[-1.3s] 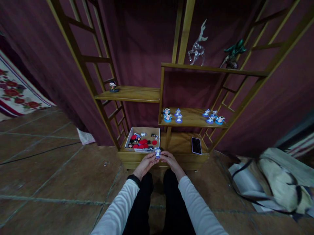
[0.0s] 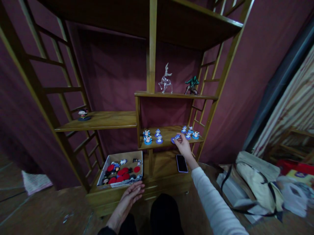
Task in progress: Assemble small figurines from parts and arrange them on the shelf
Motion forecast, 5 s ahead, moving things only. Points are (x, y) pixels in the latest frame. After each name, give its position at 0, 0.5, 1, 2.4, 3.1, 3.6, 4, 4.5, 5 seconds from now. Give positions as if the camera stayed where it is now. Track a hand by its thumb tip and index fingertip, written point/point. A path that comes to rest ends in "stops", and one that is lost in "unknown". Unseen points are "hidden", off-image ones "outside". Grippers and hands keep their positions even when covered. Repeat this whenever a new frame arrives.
white and purple figurine on round base: (176, 138) (169, 133) (169, 136) (170, 139) stops
round purple figurine base: hidden hidden hidden hidden hidden hidden (118, 176) (118, 171) (111, 168)
left hand: (139, 188)/(142, 183) (138, 186)/(140, 182) (138, 186)/(140, 182) (135, 188)/(136, 184) (110, 167)/(108, 165) (99, 166)/(96, 163) (99, 166)/(97, 163) (107, 165)/(106, 163) (111, 166)/(110, 164)
right hand: (175, 141)/(177, 134) (168, 134)/(168, 129) (168, 138)/(168, 132) (175, 141)/(177, 136) (137, 168)/(134, 168) (119, 175)/(115, 177) (121, 175)/(119, 175) (122, 166)/(122, 166) (126, 159)/(123, 159)

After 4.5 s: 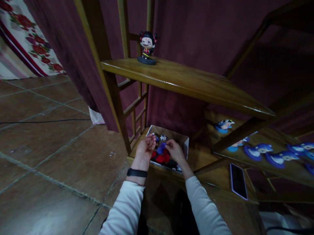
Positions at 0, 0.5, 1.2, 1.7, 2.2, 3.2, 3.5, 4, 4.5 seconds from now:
round purple figurine base: (161, 149) (155, 143) (156, 141) (171, 147) (174, 146) (172, 148) (174, 148) (173, 151) (172, 150)
white and purple figurine body: (163, 138) (163, 138) (168, 140) (177, 146) (179, 146) (175, 148) (178, 148) (175, 150) (174, 146)
left hand: (153, 139)/(152, 136) (155, 140)/(154, 138) (155, 139)/(155, 136) (170, 143)/(169, 143) (174, 145)/(173, 144) unknown
right hand: (166, 146)/(166, 145) (171, 139)/(168, 136) (168, 143)/(169, 139) (177, 149)/(177, 143) (180, 148)/(179, 142) (177, 150)/(174, 144) (178, 150)/(177, 144) (177, 152)/(174, 146) (177, 151)/(178, 141)

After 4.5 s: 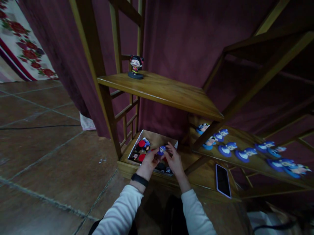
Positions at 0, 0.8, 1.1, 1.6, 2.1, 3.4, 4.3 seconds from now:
round purple figurine base: (160, 153) (163, 154) (164, 161) (167, 192) (177, 200) (171, 199) (172, 202)
white and purple figurine body: (162, 149) (164, 150) (166, 156) (172, 187) (181, 200) (173, 191) (173, 193)
left hand: (160, 149)/(159, 149) (161, 152)/(161, 151) (164, 157)/(164, 155) (172, 197)/(172, 186) (173, 212)/(174, 192) (174, 205)/(173, 195) (172, 200)/(169, 196)
right hand: (165, 153)/(166, 144) (165, 153)/(164, 151) (169, 158)/(167, 157) (174, 197)/(170, 190) (176, 210)/(176, 194) (176, 204)/(175, 197) (177, 200)/(176, 195)

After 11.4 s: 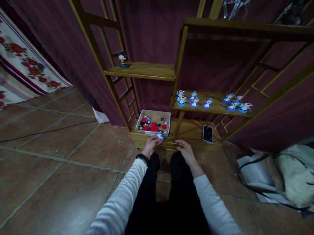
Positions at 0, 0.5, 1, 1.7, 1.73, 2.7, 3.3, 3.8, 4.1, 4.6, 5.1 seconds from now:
white and purple figurine body: (160, 136) (162, 136) (165, 136) (169, 138) (169, 138) (168, 136) (165, 135) stops
left hand: (162, 139)/(160, 138) (164, 139)/(162, 138) (166, 142)/(164, 138) (165, 144)/(167, 137) (165, 144)/(167, 137) (165, 141)/(168, 136) (166, 140)/(166, 138) (162, 138)/(162, 138) stops
right hand: (179, 147)/(177, 141) (165, 138)/(165, 137) (166, 139)/(166, 138) (167, 142)/(168, 137) (167, 142)/(168, 137) (167, 141)/(168, 136) stops

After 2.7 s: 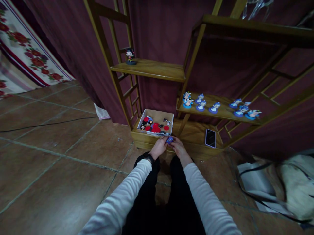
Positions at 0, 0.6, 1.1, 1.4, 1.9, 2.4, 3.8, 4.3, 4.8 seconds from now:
left hand: (168, 143)/(171, 138) (168, 143)/(169, 140) (165, 140)/(165, 140) (165, 140)/(165, 139) (166, 142)/(166, 138) (165, 141)/(166, 138) (166, 142)/(166, 137) stops

